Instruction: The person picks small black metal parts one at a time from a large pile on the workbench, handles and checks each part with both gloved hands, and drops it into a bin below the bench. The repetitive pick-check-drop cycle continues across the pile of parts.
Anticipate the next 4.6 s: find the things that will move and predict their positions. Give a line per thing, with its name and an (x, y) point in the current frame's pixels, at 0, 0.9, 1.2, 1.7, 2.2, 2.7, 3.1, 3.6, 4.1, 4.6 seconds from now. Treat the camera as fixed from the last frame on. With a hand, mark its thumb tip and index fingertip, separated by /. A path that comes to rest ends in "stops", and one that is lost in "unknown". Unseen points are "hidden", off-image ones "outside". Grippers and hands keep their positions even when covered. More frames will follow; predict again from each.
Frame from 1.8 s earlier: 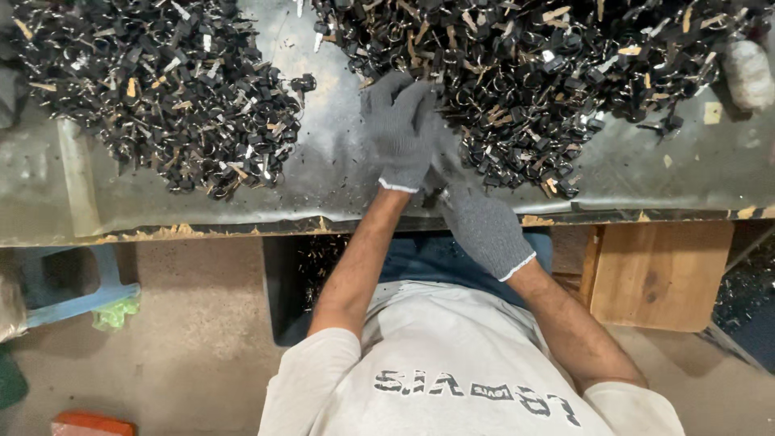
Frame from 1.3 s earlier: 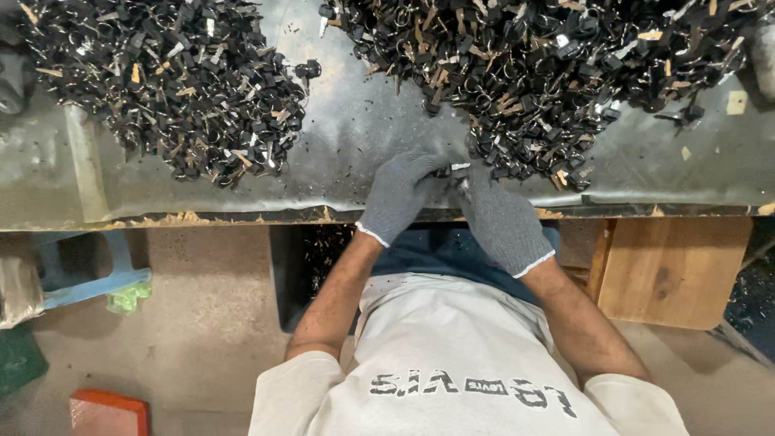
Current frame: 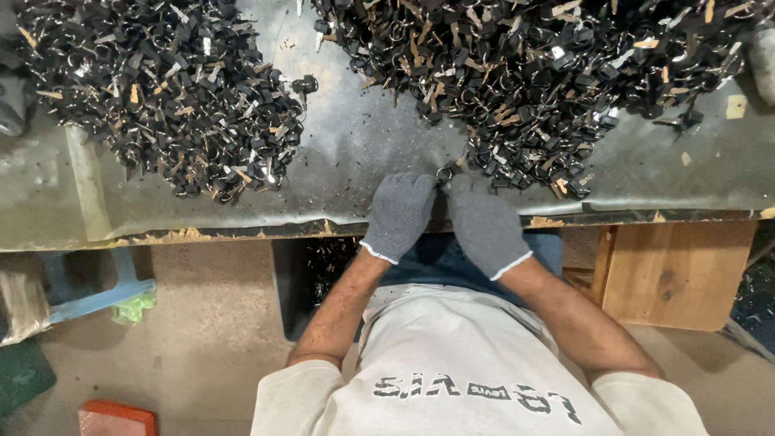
black-headed keys on a ring: (447, 173) (438, 171) (438, 185) (427, 187) (432, 184) (433, 175) stops
small metal hand tool: hidden (448, 178) (443, 192) (434, 216) (441, 211) (440, 181) (442, 181) hidden hidden hidden
left hand: (430, 194)/(431, 187) (424, 193)/(422, 172) (425, 198)/(421, 196) (411, 200)/(410, 169) (431, 195)/(431, 177) (423, 193)/(421, 181) (424, 190)/(421, 180) (423, 195)/(428, 156) (425, 194)/(427, 181) (424, 190)/(426, 179)
right hand: (465, 193)/(470, 185) (445, 196)/(458, 176) (455, 215)/(456, 197) (437, 231)/(443, 201) (440, 227)/(447, 204) (437, 196)/(445, 176) (441, 200)/(453, 189) (454, 196)/(462, 191) (446, 198)/(455, 177) (455, 195)/(456, 185)

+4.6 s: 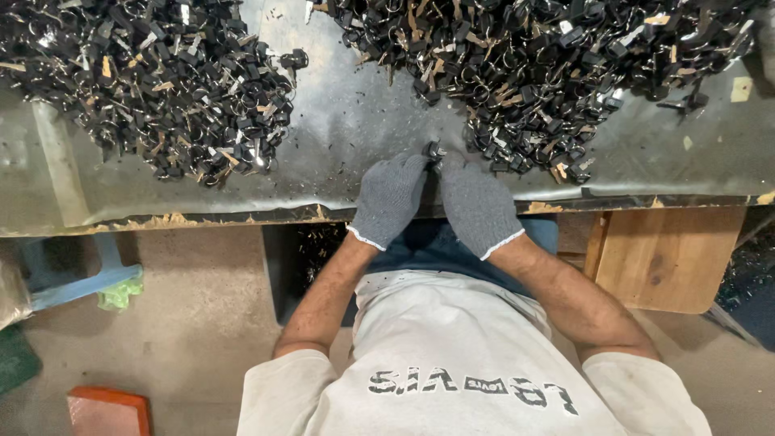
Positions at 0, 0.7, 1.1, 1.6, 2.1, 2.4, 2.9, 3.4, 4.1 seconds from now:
left hand: (421, 174)/(424, 163) (421, 178)/(426, 164) (418, 180)/(421, 165) (417, 184)/(424, 158) (420, 180)/(418, 165) (419, 183)/(416, 173) (421, 183)/(430, 166) (423, 186)/(431, 169) (394, 116)/(393, 95)
right hand: (453, 179)/(454, 169) (443, 186)/(449, 171) (446, 178)/(457, 157) (442, 187)/(450, 176) (445, 179)/(458, 158) (457, 193)/(461, 182) (434, 196)/(441, 181) (437, 193)/(445, 178) (442, 184)/(453, 163)

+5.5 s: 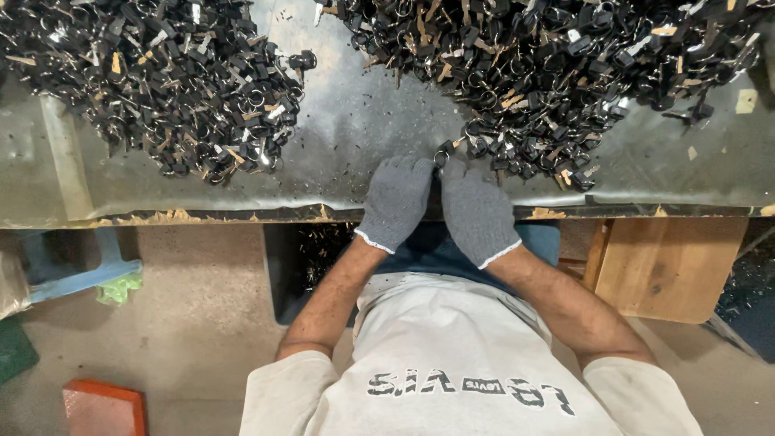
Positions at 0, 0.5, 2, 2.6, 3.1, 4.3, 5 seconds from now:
black-headed keys on a ring: (443, 154) (442, 151) (440, 168) (441, 172) (431, 174) (429, 162) (434, 153)
small metal hand tool: hidden hidden hidden hidden (433, 205) (450, 166) hidden
left hand: (426, 178)/(429, 166) (424, 176)/(429, 163) (426, 187)/(418, 186) (428, 185)/(418, 186) (415, 181)/(436, 148) (418, 176)/(418, 154) (417, 177)/(419, 156)
right hand: (455, 180)/(465, 161) (450, 181)/(460, 157) (454, 196)/(459, 177) (451, 190)/(465, 174) (435, 224)/(440, 201) (442, 185)/(456, 168) (444, 181)/(455, 175)

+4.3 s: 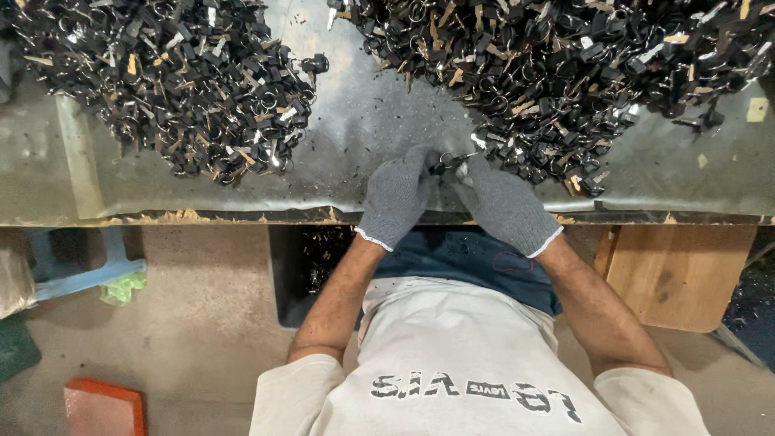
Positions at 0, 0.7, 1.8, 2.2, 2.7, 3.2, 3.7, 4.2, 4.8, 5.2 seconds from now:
black-headed keys on a ring: (441, 166) (445, 157) (442, 169) (443, 162) (421, 147) hidden hidden hidden hidden hidden
small metal hand tool: (461, 171) hidden hidden hidden (458, 172) (464, 177) (471, 184) (461, 174) hidden hidden
left hand: (429, 180)/(429, 158) (428, 180)/(431, 160) (429, 184)/(429, 163) (435, 187)/(448, 172) (408, 165)/(415, 148) (488, 130)/(479, 117) (449, 178)/(435, 144) (441, 178)/(445, 165) (440, 181)/(444, 155) (436, 188)/(447, 164)
right hand: (453, 189)/(467, 173) (454, 185)/(466, 179) (462, 201)/(465, 185) (447, 197)/(456, 167) (456, 192)/(467, 159) (466, 215)/(471, 196) (468, 195)/(481, 169) (466, 194)/(477, 167) (461, 186)/(474, 171) (452, 192)/(462, 173)

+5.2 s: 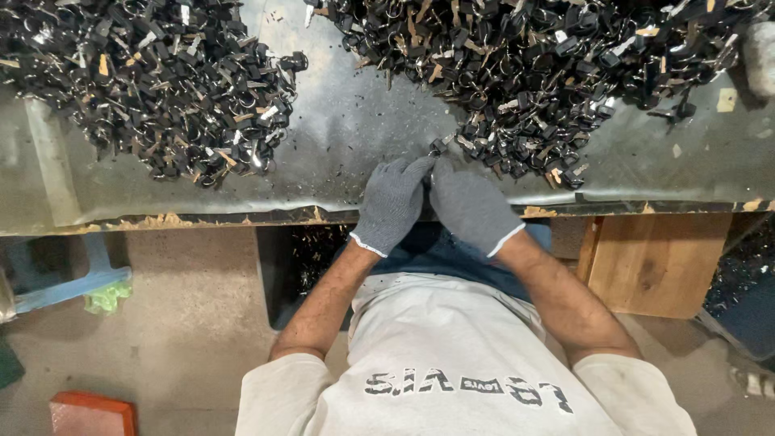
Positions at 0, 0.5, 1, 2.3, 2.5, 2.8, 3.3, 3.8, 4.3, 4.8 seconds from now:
black-headed keys on a ring: (437, 149) (433, 169) (434, 167) (420, 167) (417, 161) (417, 165) (419, 162) (426, 161) (428, 163) (428, 155)
left hand: (418, 184)/(429, 160) (421, 191)/(415, 186) (425, 184)/(413, 189) (417, 181)/(410, 164) (412, 183)/(412, 172) (414, 180)/(410, 173) (416, 182)/(413, 172) (422, 181)/(418, 165) (421, 183)/(421, 172) (414, 184)/(425, 163)
right hand: (435, 188)/(445, 169) (443, 197)/(451, 173) (441, 190)/(450, 163) (432, 194)/(436, 155) (429, 191)/(432, 143) (426, 194)/(423, 143) (442, 186)/(445, 176) (440, 191)/(441, 137) (437, 189)/(444, 148) (443, 188)/(454, 174)

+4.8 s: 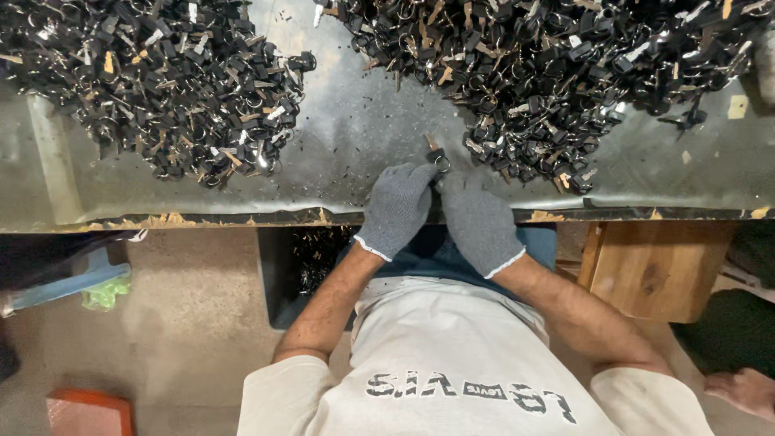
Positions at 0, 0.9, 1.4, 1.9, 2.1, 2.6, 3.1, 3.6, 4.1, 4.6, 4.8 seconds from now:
black-headed keys on a ring: (437, 159) (435, 159) (443, 180) (446, 171) (446, 173) (437, 166) (447, 165) (293, 136) stops
black-headed keys on a ring: hidden hidden hidden hidden hidden hidden hidden hidden (475, 159) (452, 161) (444, 160)
small metal hand tool: hidden hidden hidden (454, 186) (448, 193) (433, 211) (440, 203) (447, 194) (449, 188) (452, 181) (448, 174)
left hand: (423, 188)/(434, 166) (425, 188)/(433, 169) (428, 190)/(423, 188) (432, 197)/(425, 199) (434, 195)/(424, 197) (442, 173)/(434, 154) (432, 188)/(433, 177) (480, 141)/(503, 127) (470, 177)/(466, 164) (435, 183)/(430, 163) (430, 182)/(430, 169)
right hand: (451, 191)/(463, 178) (451, 192)/(462, 190) (455, 198)/(475, 170) (446, 200)/(456, 191) (456, 190)/(466, 178) (431, 222)/(439, 204) (453, 191)/(460, 172) (450, 205)/(465, 180) (464, 211)/(468, 177) (452, 195)/(459, 173) (450, 192)/(462, 175)

